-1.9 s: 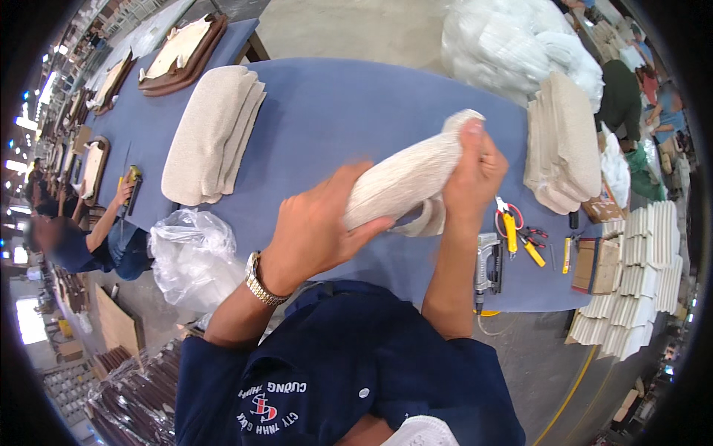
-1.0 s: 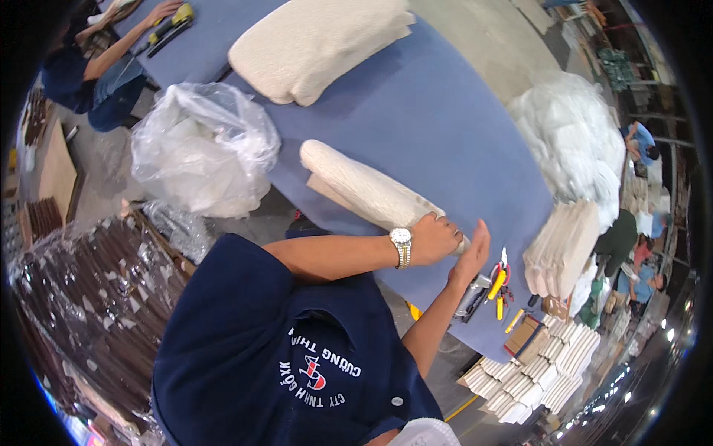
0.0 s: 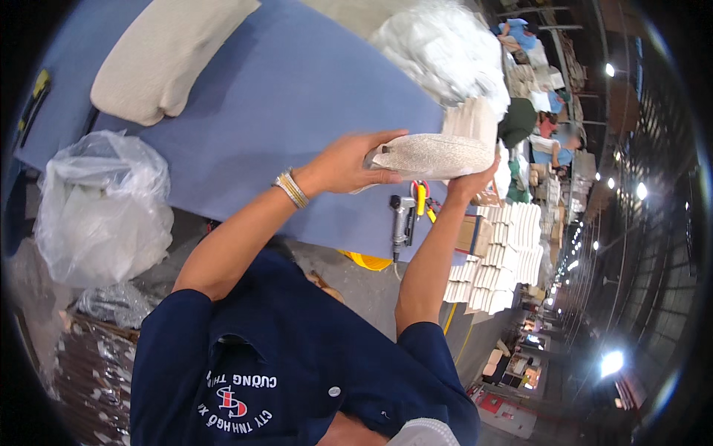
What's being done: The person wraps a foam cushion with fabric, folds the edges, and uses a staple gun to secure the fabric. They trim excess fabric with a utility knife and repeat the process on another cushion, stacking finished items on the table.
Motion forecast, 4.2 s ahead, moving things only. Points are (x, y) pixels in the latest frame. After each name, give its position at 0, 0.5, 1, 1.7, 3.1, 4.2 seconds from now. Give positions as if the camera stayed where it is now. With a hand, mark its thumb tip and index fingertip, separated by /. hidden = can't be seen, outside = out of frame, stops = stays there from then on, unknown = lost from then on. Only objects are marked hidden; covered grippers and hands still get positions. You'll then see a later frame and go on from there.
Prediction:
beige fabric-covered cushion: (430, 157) (418, 179) (415, 152) (370, 148) (267, 158) (355, 170)
left hand: (400, 180)/(406, 135) (446, 205)/(445, 144) (416, 174)/(412, 126) (361, 169)/(356, 112) (320, 94)/(335, 52) (389, 131)/(376, 102)
right hand: (499, 161)/(485, 145) (460, 158)/(438, 142) (462, 115)/(430, 105) (415, 119)/(403, 88) (320, 147)/(301, 147) (393, 96)/(390, 96)

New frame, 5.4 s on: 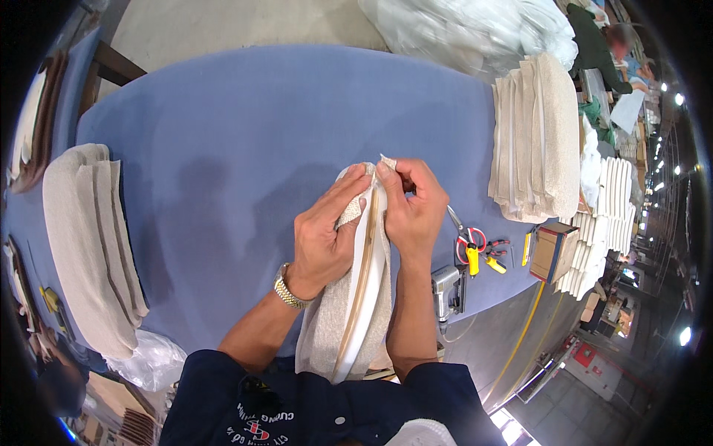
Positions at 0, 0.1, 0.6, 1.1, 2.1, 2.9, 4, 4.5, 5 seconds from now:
beige fabric-covered cushion: (356, 279) (354, 274) (351, 287) (350, 276) (352, 283) (353, 279) (353, 282) (350, 276) (342, 271)
silver pneumatic staple gun: (449, 292) (449, 292) (449, 292) (449, 292) (449, 292) (449, 292) (464, 267) (429, 247) (413, 237)
left hand: (354, 201)/(366, 176) (356, 199)/(369, 173) (354, 223)/(370, 196) (395, 158)/(376, 184) (376, 159)/(391, 186) (368, 205)/(381, 166) (370, 225)/(403, 184) (372, 231)/(405, 173) (366, 160)/(397, 172)
right hand: (384, 166)/(385, 166) (385, 160)/(383, 164) (398, 207)/(396, 206) (403, 187)/(396, 186) (396, 226)/(386, 223) (384, 239)/(389, 224) (446, 273)/(455, 226) (426, 274)/(403, 208) (411, 269)/(387, 196)

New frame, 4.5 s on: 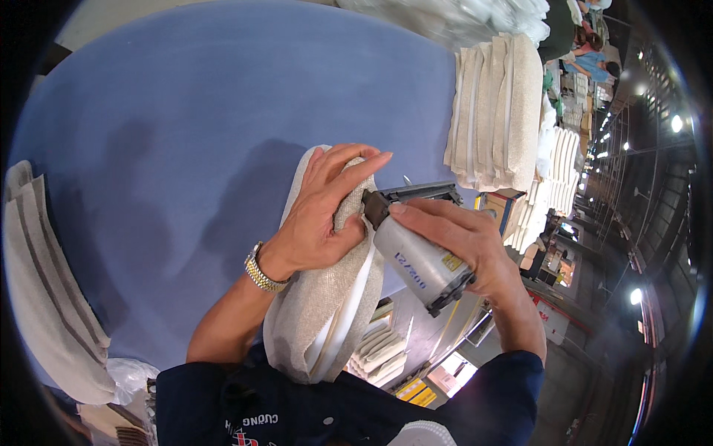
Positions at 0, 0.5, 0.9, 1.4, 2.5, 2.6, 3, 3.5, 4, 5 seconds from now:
beige fabric-covered cushion: (329, 279) (319, 274) (324, 271) (321, 266) (318, 272) (319, 273) (432, 416) outside outside outside
silver pneumatic staple gun: (418, 248) (402, 237) (415, 225) (417, 230) (423, 225) (398, 216) (382, 236) stops
left hand: (346, 225)/(385, 161) (341, 146)/(370, 156) (369, 127)/(361, 174) (376, 129)/(349, 169) (335, 95)/(336, 150) (335, 88)/(336, 152) unknown
right hand: (415, 274)/(395, 211) (399, 270)/(374, 194) (410, 253)/(379, 182) (408, 250)/(382, 179) (408, 236)/(429, 199) (391, 226)/(410, 198) (448, 259)/(464, 208) (388, 431)/(396, 424) (364, 424)/(377, 423) outside

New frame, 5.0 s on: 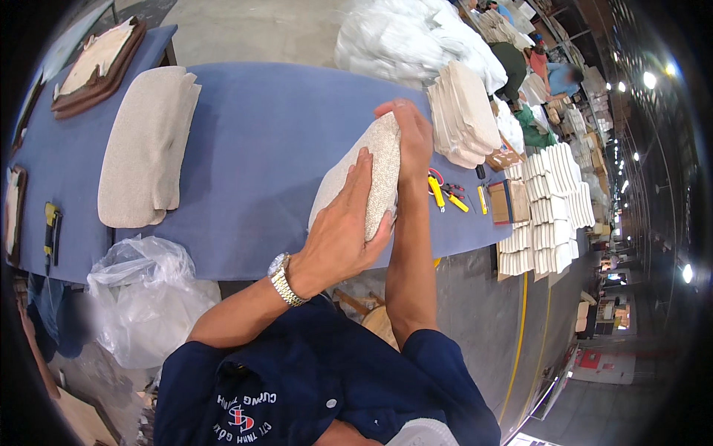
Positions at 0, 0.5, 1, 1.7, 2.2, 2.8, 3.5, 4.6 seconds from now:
beige fabric-covered cushion: (362, 178) (288, 211) (266, 260) (307, 232) (305, 223) (286, 227) (287, 208) (291, 210)
left hand: (386, 219)/(366, 154) (242, 260)/(244, 188) (208, 308)/(196, 265) (261, 275)/(250, 244) (300, 240)/(288, 201) (358, 172)/(332, 157) (274, 215)/(259, 188) (258, 226)/(268, 237)
right hand: (401, 101)/(379, 118) (358, 147)/(339, 165) (362, 181)/(344, 190) (327, 229)/(324, 236) (320, 232)/(321, 236) (341, 203)/(330, 208) (338, 201)/(326, 206) (360, 147)/(359, 147)

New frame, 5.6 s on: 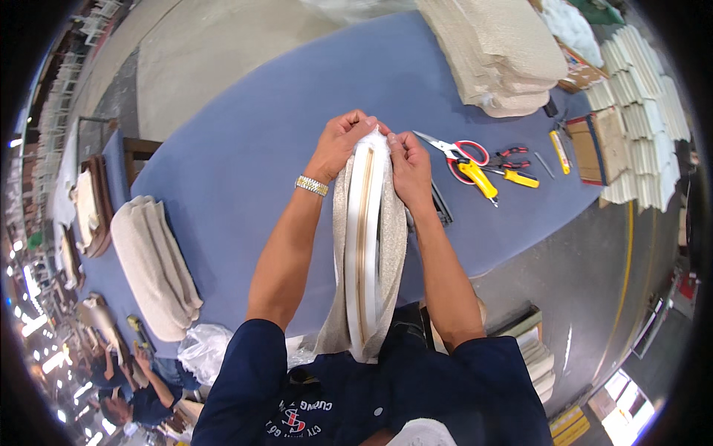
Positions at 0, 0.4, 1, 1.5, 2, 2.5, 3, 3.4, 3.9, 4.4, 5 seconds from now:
beige fabric-covered cushion: (367, 245) (360, 251) (373, 250) (375, 246) (352, 228) (355, 224) (354, 190) (348, 182) (334, 183) (326, 190) (320, 189)
small tuft of white batting: hidden hidden hidden (417, 151) (509, 174) hidden hidden hidden hidden hidden hidden
left hand: (374, 120)/(372, 133) (381, 115)/(376, 134) (422, 113)/(421, 135) (410, 108)/(413, 136) (366, 100)/(374, 118) (319, 108)/(336, 117) (322, 119)/(326, 112) (326, 129)/(325, 123) (319, 135)/(322, 128) (314, 150)/(313, 141) (309, 155)/(307, 154)
right hand: (390, 137)/(387, 148) (377, 146)/(380, 138) (396, 158)/(401, 152) (412, 159)/(401, 139) (516, 176)/(518, 165) (600, 61)/(612, 57) (342, 135)/(344, 120) (336, 135)/(345, 137) (324, 137)/(339, 139) (328, 157)/(341, 161) (324, 181)/(326, 161)

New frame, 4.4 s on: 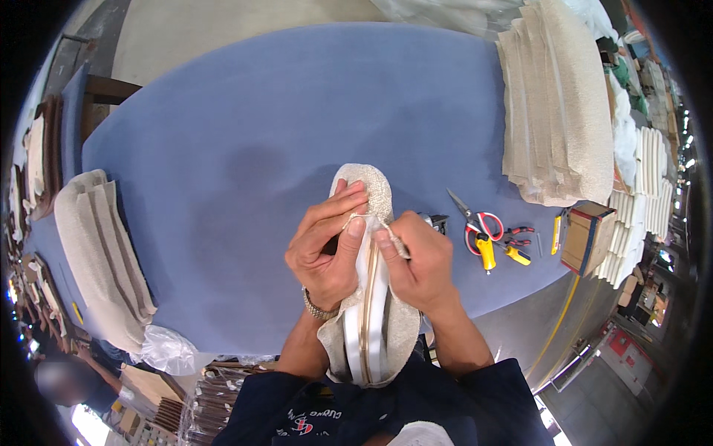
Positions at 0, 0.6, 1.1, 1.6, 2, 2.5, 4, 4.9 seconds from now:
beige fabric-covered cushion: (369, 284) (361, 280) (352, 277) (320, 292) (323, 288) (316, 277) (314, 271) (340, 265)
silver pneumatic staple gun: (436, 226) (436, 226) (422, 237) (462, 232) (441, 260) (449, 241) (442, 245) (432, 264)
left hand: (359, 218)/(364, 207) (354, 227)/(350, 222) (346, 235)/(342, 233) (317, 238)/(312, 242) (329, 231)/(324, 236) (337, 230)/(329, 230) (347, 158)/(355, 177) (387, 141)/(386, 182)
right hand: (377, 235)/(390, 241) (360, 259)/(374, 240) (413, 270)/(427, 240) (445, 265)/(458, 236) (406, 289)/(386, 198) (407, 268)/(359, 172) (408, 275)/(385, 175) (412, 277)/(378, 187)

